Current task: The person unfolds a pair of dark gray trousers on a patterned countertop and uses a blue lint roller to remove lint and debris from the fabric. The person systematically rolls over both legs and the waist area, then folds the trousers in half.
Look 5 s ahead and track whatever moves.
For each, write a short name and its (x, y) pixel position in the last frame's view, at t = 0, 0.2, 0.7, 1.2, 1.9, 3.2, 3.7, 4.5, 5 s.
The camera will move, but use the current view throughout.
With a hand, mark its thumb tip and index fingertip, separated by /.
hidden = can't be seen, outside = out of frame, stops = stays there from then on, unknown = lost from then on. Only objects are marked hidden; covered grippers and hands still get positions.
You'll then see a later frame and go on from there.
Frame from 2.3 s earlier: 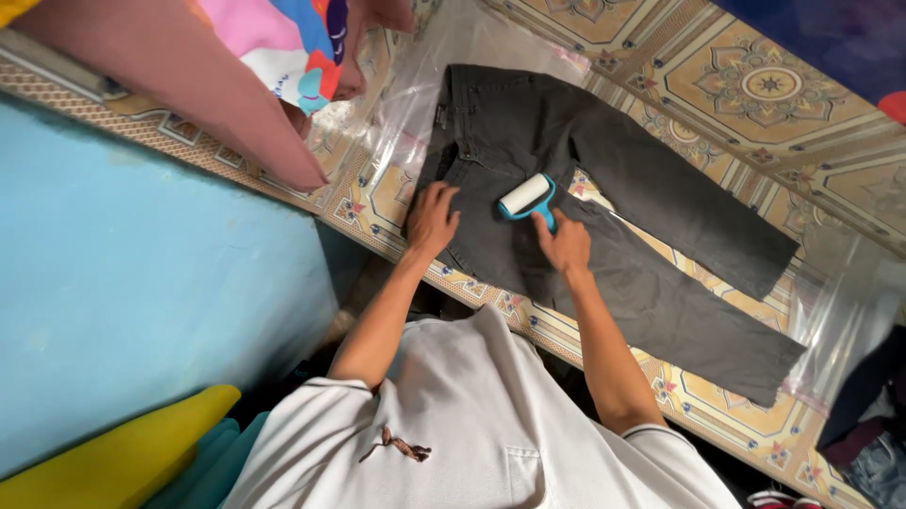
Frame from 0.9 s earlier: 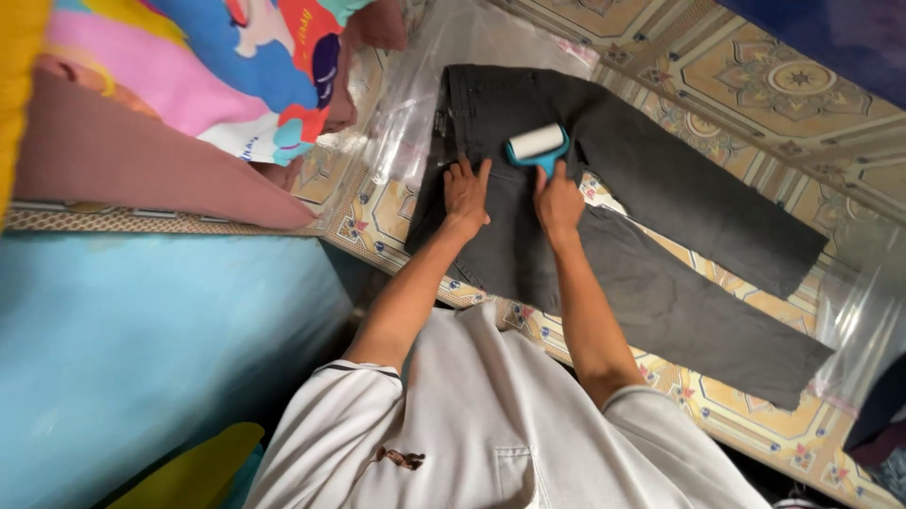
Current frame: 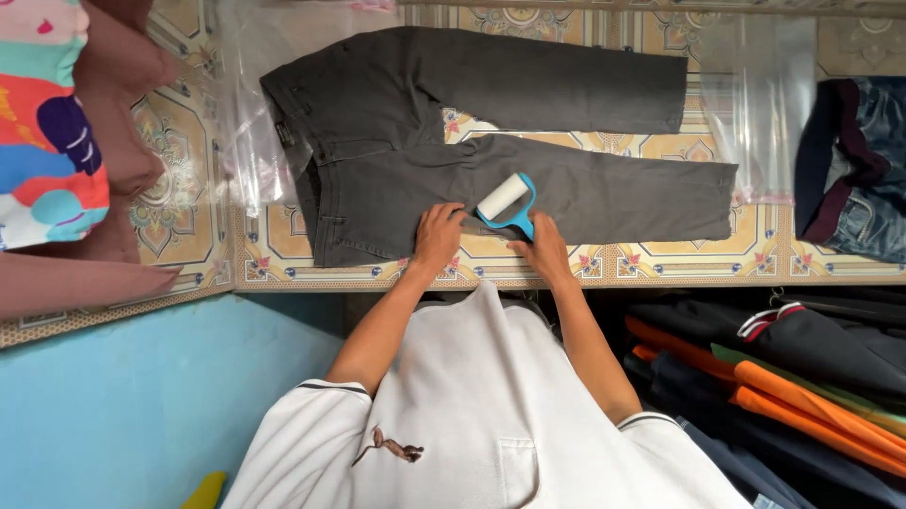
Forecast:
dark gray trousers: (467, 170) (470, 165) (470, 182) (474, 160) (469, 212) (482, 229) (481, 211) (480, 200) (483, 144)
blue lint roller with white roll: (507, 202) (516, 181) (527, 173) (500, 122) (518, 197) (551, 233) (544, 212) (613, 162) (629, 86)
left hand: (460, 224)/(465, 217) (452, 204)/(460, 196) (455, 208)/(463, 198) (452, 176)/(452, 141) (466, 237)/(433, 194) (471, 265)/(466, 245) (456, 219)/(463, 214) (456, 217)/(452, 189) (453, 120)/(445, 96)
right hand: (508, 246)/(528, 218) (526, 224)/(534, 208) (545, 222)/(550, 202) (529, 150)/(525, 111) (527, 238)/(529, 214) (560, 269)/(577, 255) (558, 255)/(569, 241) (618, 221)/(631, 197) (612, 136)/(646, 108)

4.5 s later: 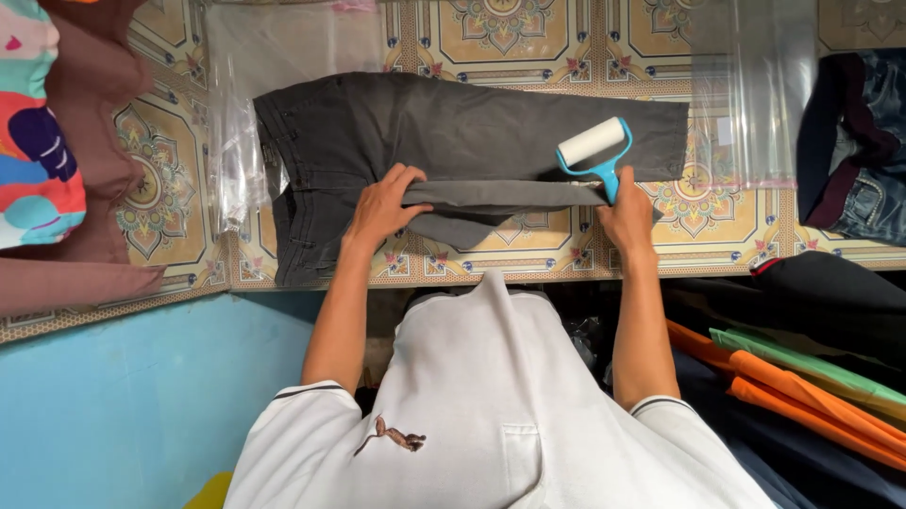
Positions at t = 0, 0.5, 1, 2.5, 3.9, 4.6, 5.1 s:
dark gray trousers: (464, 192) (468, 135) (464, 139) (468, 153) (423, 139) (446, 145) (453, 144)
blue lint roller with white roll: (595, 147) (608, 67) (513, 147) (642, 103) (424, 46) (489, 161) (552, 153)
left hand: (431, 209)/(425, 181) (429, 112)/(419, 88) (452, 185)/(460, 179) (417, 115)/(418, 91) (333, 68)/(324, 37) (399, 201)/(415, 180) (447, 175)/(457, 170)
right hand: (602, 208)/(614, 183) (593, 120)/(627, 90) (517, 185)/(533, 166) (628, 150)/(648, 128) (433, 88)/(443, 84) (497, 204)/(509, 189) (552, 191)/(563, 187)

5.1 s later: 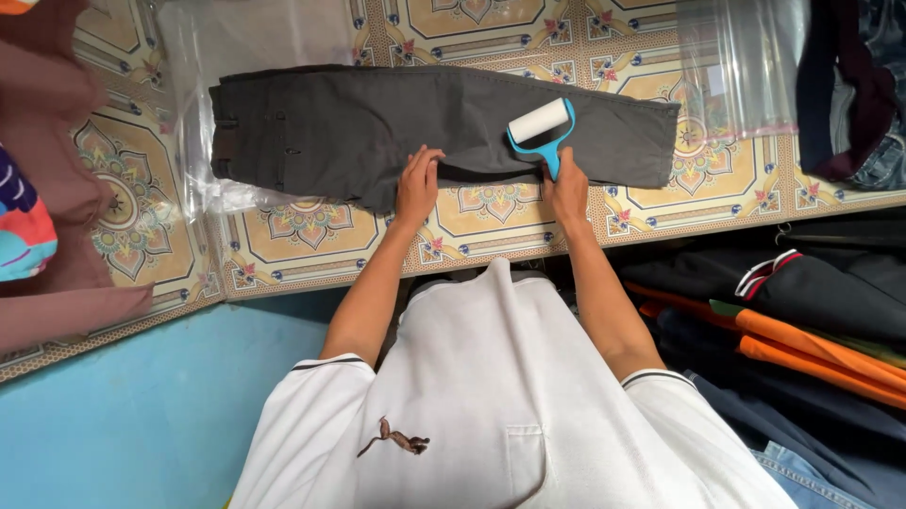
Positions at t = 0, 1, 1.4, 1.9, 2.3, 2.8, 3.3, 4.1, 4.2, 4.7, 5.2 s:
blue lint roller with white roll: (542, 127) (598, 133) (620, 131) (630, 167) (652, 123) (658, 138) (668, 128) (635, 144) (649, 115) (629, 129) (620, 148)
left hand: (436, 162)/(445, 155) (415, 197)/(453, 159) (460, 183)/(472, 164) (498, 166)/(498, 144) (560, 165)/(561, 133) (573, 172)/(590, 134) (577, 176)/(589, 135) (576, 175)/(587, 136) (577, 175)/(588, 135) (576, 174)/(583, 132) (578, 180)/(581, 126)
right hand: (546, 167)/(556, 162) (589, 172)/(600, 169) (607, 174)/(618, 170) (622, 188)/(618, 196) (646, 132)/(637, 139) (652, 140)/(646, 141) (663, 135)/(653, 135) (631, 154)/(620, 152) (647, 126)/(647, 130) (622, 143)/(624, 144) (618, 170)/(615, 168)

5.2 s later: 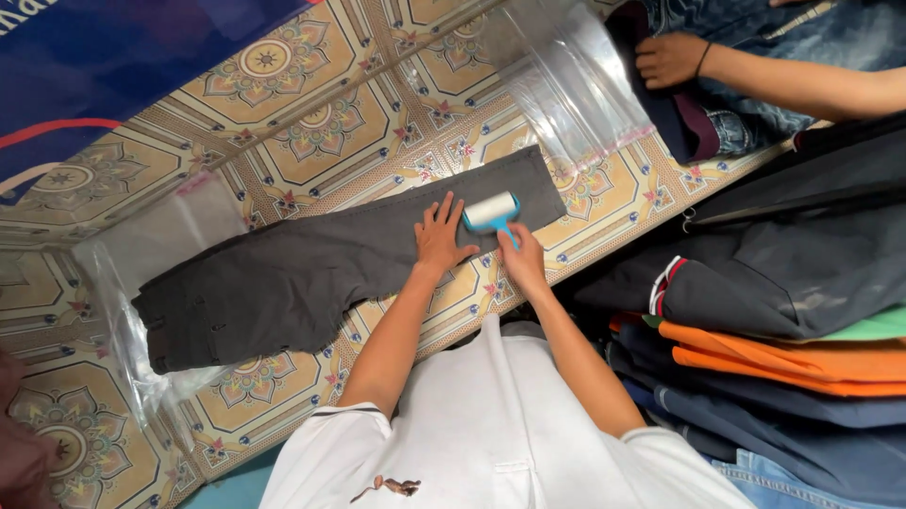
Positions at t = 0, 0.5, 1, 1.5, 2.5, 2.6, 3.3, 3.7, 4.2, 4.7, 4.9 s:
blue lint roller with white roll: (493, 213) (491, 217) (492, 226) (516, 216) (467, 202) (472, 224) (448, 206) (458, 226) (452, 238) (445, 235) (431, 210)
left hand: (477, 249)/(460, 201) (479, 252)/(454, 202) (477, 253)/(451, 200) (476, 250)/(451, 199) (466, 254)/(433, 205) (463, 255)/(433, 206) (439, 264)/(419, 207) (440, 265)/(415, 207) (436, 261)/(409, 216) (424, 262)/(402, 216) (425, 260)/(403, 214)
right hand: (498, 234)/(498, 230) (493, 234)/(499, 223) (499, 238)/(503, 230) (514, 228)/(524, 220) (468, 214)/(477, 204) (473, 238)/(483, 228) (451, 223)/(459, 211) (459, 239)/(469, 230) (452, 246)/(462, 234) (445, 241)/(457, 227) (434, 225)/(444, 212)

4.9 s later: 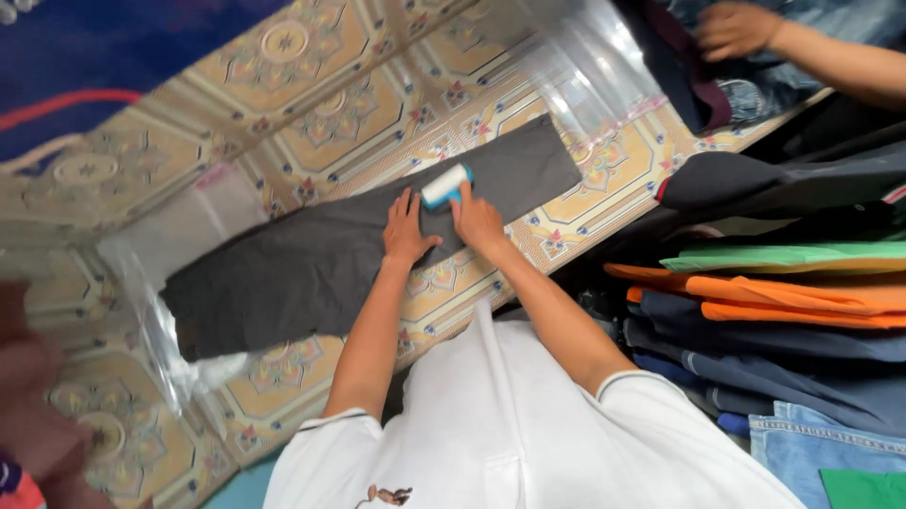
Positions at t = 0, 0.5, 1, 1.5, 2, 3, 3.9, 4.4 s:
blue lint roller with white roll: (447, 188) (443, 191) (441, 193) (459, 234) (431, 230) (363, 201) (428, 218) (415, 218)
left hand: (440, 242)/(417, 197) (438, 243)/(412, 197) (439, 250)/(408, 198) (422, 252)/(386, 213) (404, 255)/(365, 221) (392, 264)/(366, 244) (398, 257)/(394, 251) (395, 256)/(390, 260)
right hand: (451, 203)/(460, 190) (452, 213)/(461, 208) (448, 211)/(460, 207) (466, 251)/(480, 245) (440, 243)/(454, 236) (373, 214)/(388, 207) (439, 232)/(459, 228) (421, 227)/(440, 222)

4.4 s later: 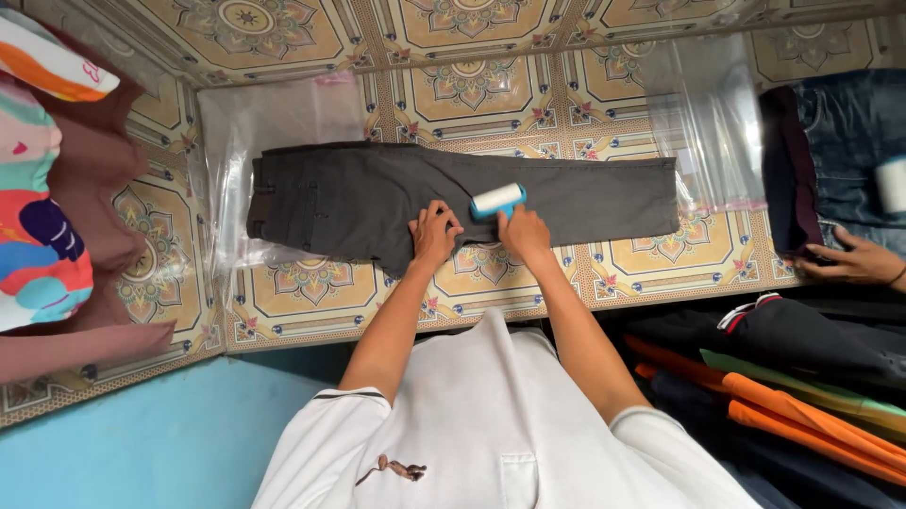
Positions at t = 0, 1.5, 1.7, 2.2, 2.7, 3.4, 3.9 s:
blue lint roller with white roll: (498, 202) (444, 173) (464, 226) (441, 208) (414, 193) (421, 211) (366, 212)
left hand: (460, 228)/(454, 229) (439, 231)/(425, 205) (435, 245)/(420, 215) (424, 243)/(408, 214) (413, 248)/(393, 221) (433, 277)/(421, 252) (409, 266)/(408, 261)
right hand: (501, 213)/(516, 217) (448, 186)/(465, 186) (467, 238)/(485, 239) (446, 220)/(462, 218) (420, 207)/(438, 202) (432, 233)/(450, 222) (377, 227)/(392, 221)

